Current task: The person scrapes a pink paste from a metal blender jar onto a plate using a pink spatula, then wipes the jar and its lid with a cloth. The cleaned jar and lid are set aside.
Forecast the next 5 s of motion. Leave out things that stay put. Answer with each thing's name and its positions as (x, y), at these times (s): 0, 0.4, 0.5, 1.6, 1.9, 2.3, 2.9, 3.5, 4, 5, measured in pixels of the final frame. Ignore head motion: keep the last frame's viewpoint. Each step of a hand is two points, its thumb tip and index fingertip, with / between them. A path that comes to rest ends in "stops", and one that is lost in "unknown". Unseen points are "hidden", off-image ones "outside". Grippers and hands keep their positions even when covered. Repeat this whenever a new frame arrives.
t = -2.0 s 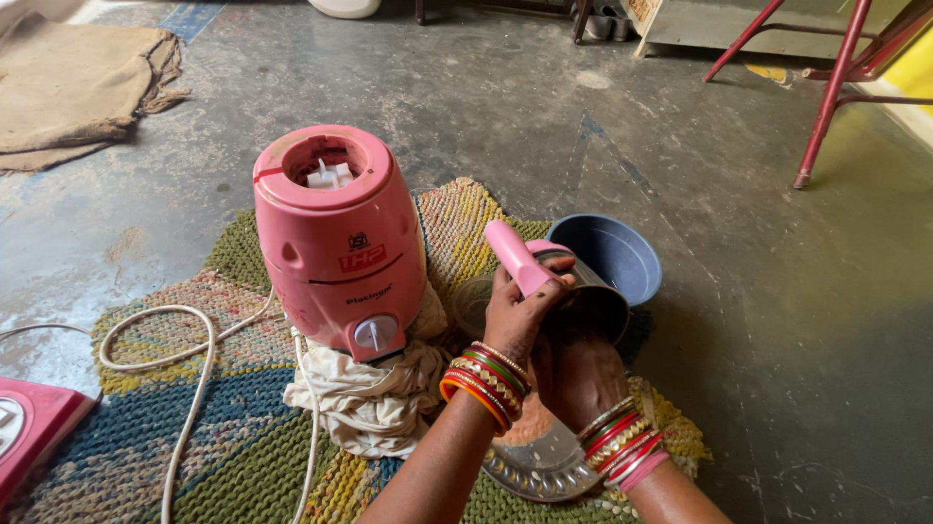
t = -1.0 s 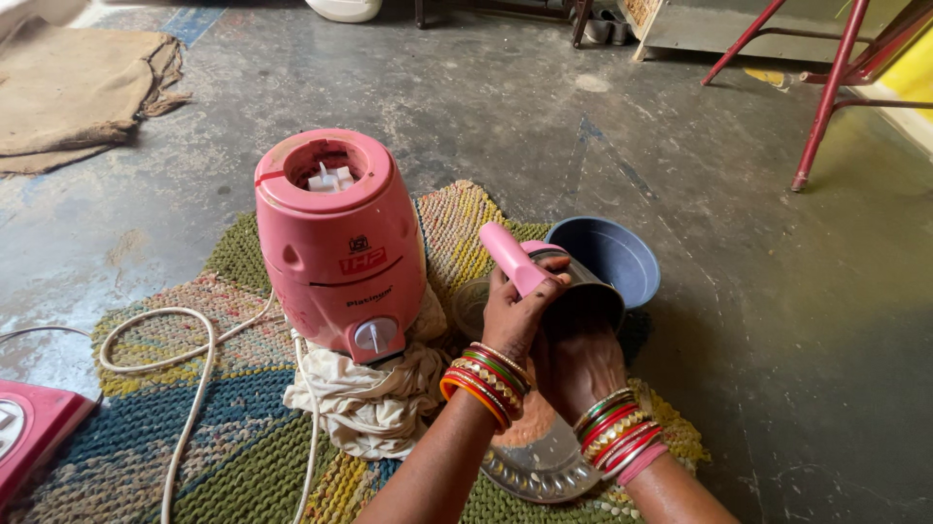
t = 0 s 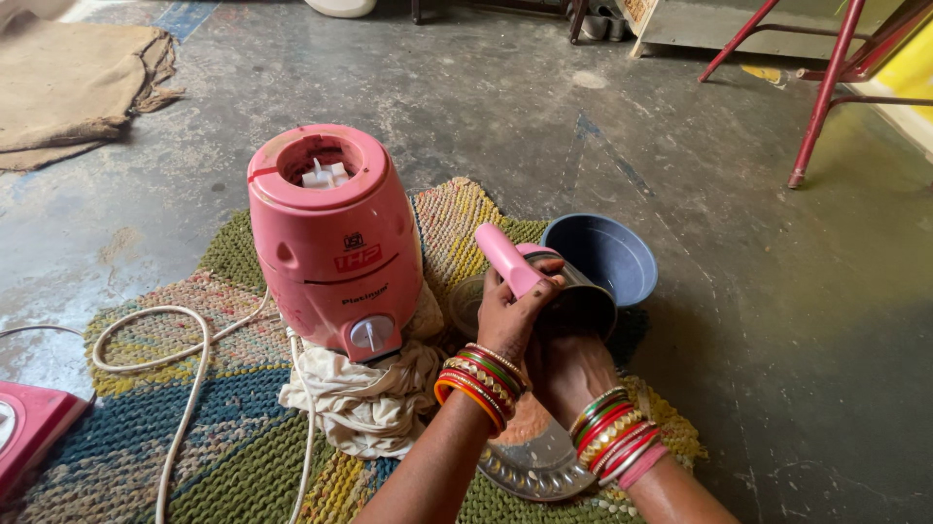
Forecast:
steel blender jar with pink handle: (561, 290) (555, 287) (555, 288) (558, 288) (560, 291) (550, 297) (562, 299) (551, 300) (559, 303) (551, 309)
left hand: (550, 283)/(553, 270) (541, 277)/(544, 263) (537, 279)/(526, 258) (544, 275)/(547, 260) (545, 284)/(548, 271) (540, 286)/(539, 267) (560, 301)/(553, 282) (545, 300)/(527, 266) (553, 306)/(550, 285) (548, 310)/(545, 293)
right hand: (526, 339)/(533, 341) (525, 334)/(530, 321) (526, 336)/(530, 334) (526, 339)/(534, 322) (534, 336)/(527, 317) (556, 362)/(542, 352) (542, 361)/(528, 345) (563, 358)/(547, 345) (558, 362)/(538, 348) (579, 364)/(553, 349)

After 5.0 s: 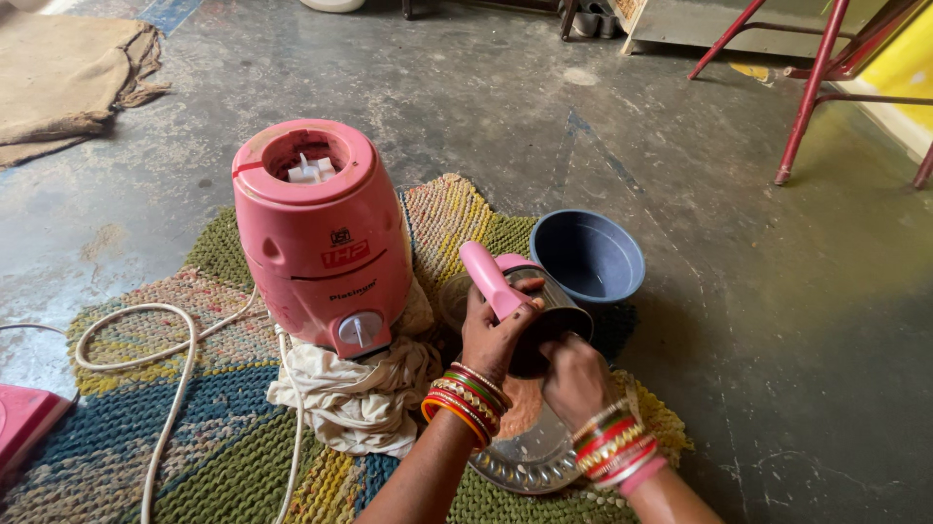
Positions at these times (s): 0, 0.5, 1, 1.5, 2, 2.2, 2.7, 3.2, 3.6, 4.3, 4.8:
steel blender jar with pink handle: (539, 306) (552, 301) (556, 299) (545, 305) (554, 308) (558, 307) (562, 305) (561, 317) (555, 333) (518, 324) (517, 312)
left hand: (536, 307)/(534, 290) (557, 323)/(556, 295) (563, 325)/(561, 291) (553, 334)/(553, 294) (576, 344)/(573, 306) (579, 343)/(579, 303) (586, 353)/(590, 306) (586, 391)/(601, 344) (584, 410)/(597, 355) (553, 365)/(549, 330) (523, 315)/(518, 295)
right hand: (568, 360)/(542, 345) (549, 349)/(536, 341) (551, 360)/(544, 323) (551, 389)/(517, 353) (544, 368)/(531, 341) (534, 352)/(527, 322) (567, 322)/(539, 300) (516, 363)/(530, 315) (517, 403)/(535, 353) (547, 417)/(513, 383) (526, 394)/(506, 360)

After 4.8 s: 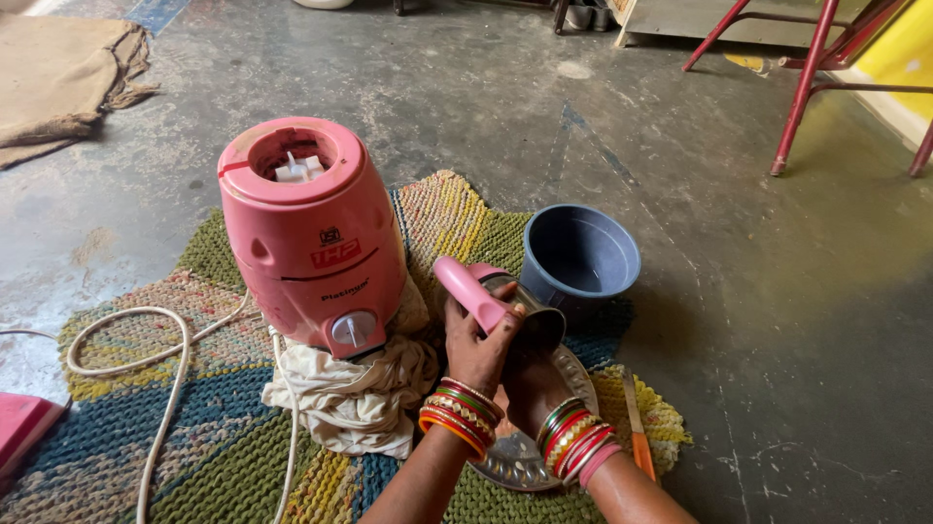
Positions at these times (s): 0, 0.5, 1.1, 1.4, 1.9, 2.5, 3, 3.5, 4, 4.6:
steel blender jar with pink handle: (510, 309) (513, 305) (503, 314) (511, 304) (521, 315) (498, 315) (485, 330) (487, 341) (491, 336) (512, 339)
left hand: (516, 312)/(511, 292) (518, 306)/(513, 285) (522, 317)/(513, 295) (527, 314)/(516, 289) (556, 365)/(553, 315) (531, 351)/(524, 310) (484, 315)/(471, 301) (469, 308)/(469, 296) (491, 309)/(489, 293) (506, 313)/(510, 296)
right hand: (521, 391)/(500, 357) (505, 388)/(485, 349) (546, 367)/(536, 339) (522, 374)/(515, 337) (501, 372)/(509, 334) (510, 420)/(507, 374) (552, 388)/(525, 350) (559, 410)/(528, 346) (558, 289)/(549, 312) (534, 351)/(540, 340)

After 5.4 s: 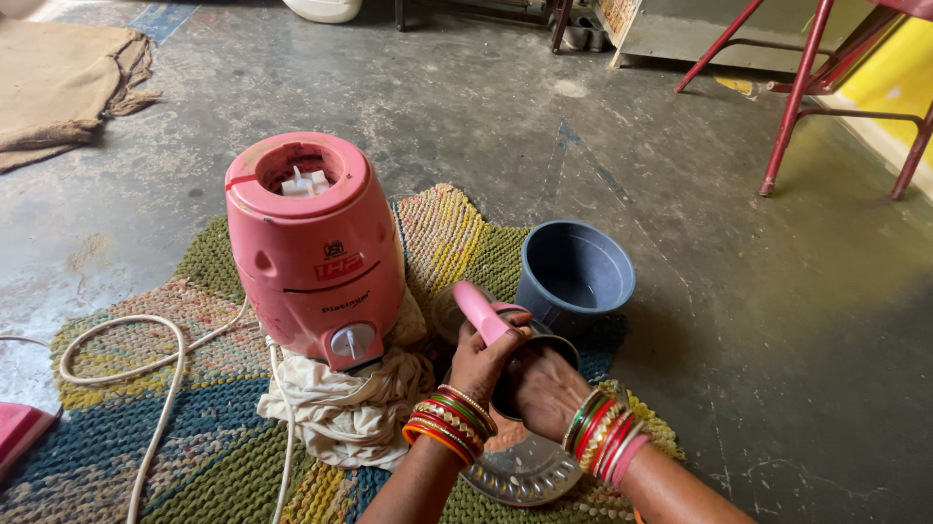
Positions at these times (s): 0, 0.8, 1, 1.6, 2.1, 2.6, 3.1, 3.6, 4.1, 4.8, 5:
steel blender jar with pink handle: (523, 346) (524, 344) (525, 340) (521, 329) (528, 326) (525, 320) (533, 318) (538, 321) (521, 307) (521, 308) (510, 304)
left hand: (519, 334)/(508, 311) (519, 327)/(503, 302) (520, 333)/(502, 300) (521, 329)/(497, 293) (534, 337)/(522, 310) (529, 331)/(518, 308) (547, 352)/(545, 317) (556, 359)/(557, 321) (535, 334)/(532, 298) (535, 325)/(529, 297) (522, 312)/(516, 291)
right hand: (521, 391)/(517, 389) (514, 401)/(503, 400) (518, 398)/(510, 393) (518, 404)/(505, 398) (526, 383)/(511, 371) (512, 391)/(489, 374) (534, 390)/(523, 353) (541, 402)/(515, 368) (553, 440)/(518, 400) (530, 418)/(511, 355) (554, 419)/(531, 367)

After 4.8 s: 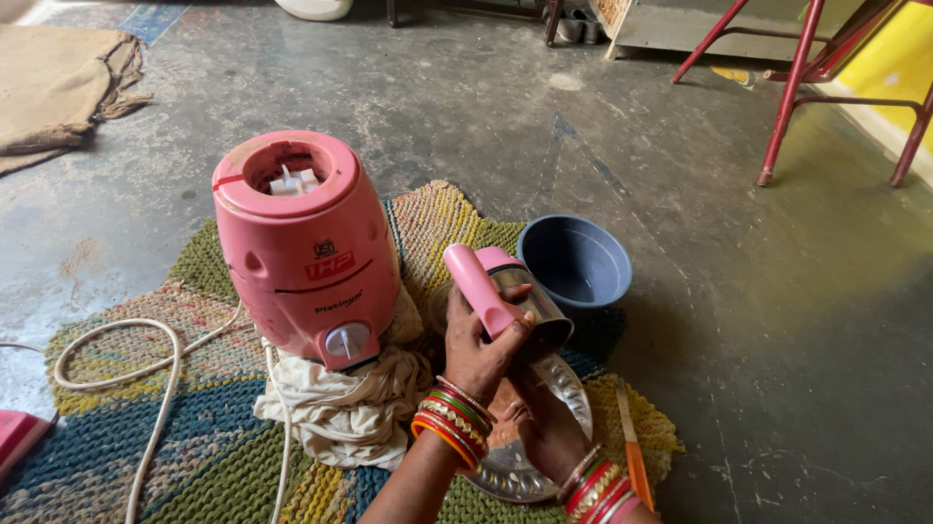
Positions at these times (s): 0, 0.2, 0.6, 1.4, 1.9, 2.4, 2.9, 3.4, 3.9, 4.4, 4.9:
steel blender jar with pink handle: (515, 306) (504, 302) (504, 305) (488, 337) (477, 365) (445, 392) (444, 405) (460, 410) (459, 405) (463, 398) (459, 390)
white cloth: (340, 408) (340, 408) (340, 408) (340, 408) (340, 408) (340, 408) (340, 408) (340, 408) (340, 408) (340, 408) (323, 398)
round steel plate: (515, 424) (515, 424) (515, 424) (515, 424) (515, 424) (509, 427) (544, 424) (550, 437) stops
left hand: (529, 323)/(523, 294) (516, 310)/(509, 288) (523, 321)/(511, 294) (467, 308)/(446, 296) (439, 321)/(442, 341) (396, 354)/(416, 368) (400, 367)/(415, 373) (422, 365)/(446, 381) (422, 360)/(451, 379) (384, 379)/(376, 419) (365, 401)/(357, 413)
right hand: (527, 417)/(507, 353) (552, 417)/(528, 365) (529, 388)/(515, 339) (516, 413)/(510, 401) (551, 413)/(539, 392) (568, 412)/(564, 391) (594, 433)/(591, 408) (558, 416)/(551, 401) (524, 378)/(531, 372) (489, 364)/(492, 357) (486, 352)/(490, 342)

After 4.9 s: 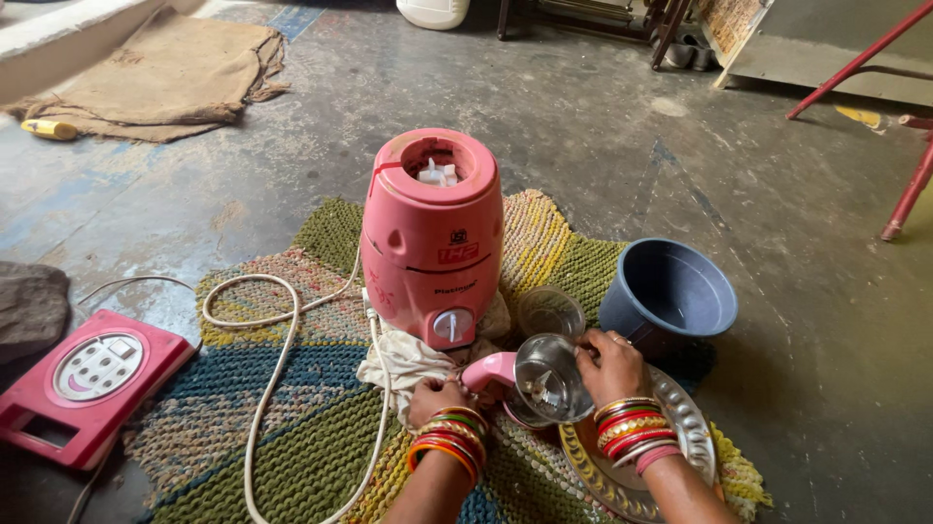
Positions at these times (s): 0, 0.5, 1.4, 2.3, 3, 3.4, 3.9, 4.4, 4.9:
steel blender jar with pink handle: (547, 380) hidden hidden (536, 372) (520, 369) (535, 359) (552, 361) (554, 349) (541, 389)
white cloth: (407, 370) (450, 386) (464, 400) (568, 401) (525, 418) (525, 415) (533, 414) (530, 422) (496, 460)
left hand: (452, 377)/(442, 387) (546, 310)/(545, 312) (525, 313)/(519, 316) (520, 411)/(481, 372) (527, 388)/(497, 369) (536, 374)/(517, 355) (537, 367)/(528, 353) (540, 347)/(535, 339) (524, 364)/(515, 359)
right hand: (577, 349)/(581, 340) (576, 349)/(578, 329) (594, 314)/(583, 323) (637, 335)/(620, 329) (557, 352)/(542, 325) (558, 344)/(546, 321) (573, 371)/(583, 353) (551, 357)/(551, 342) (535, 403)/(540, 392)

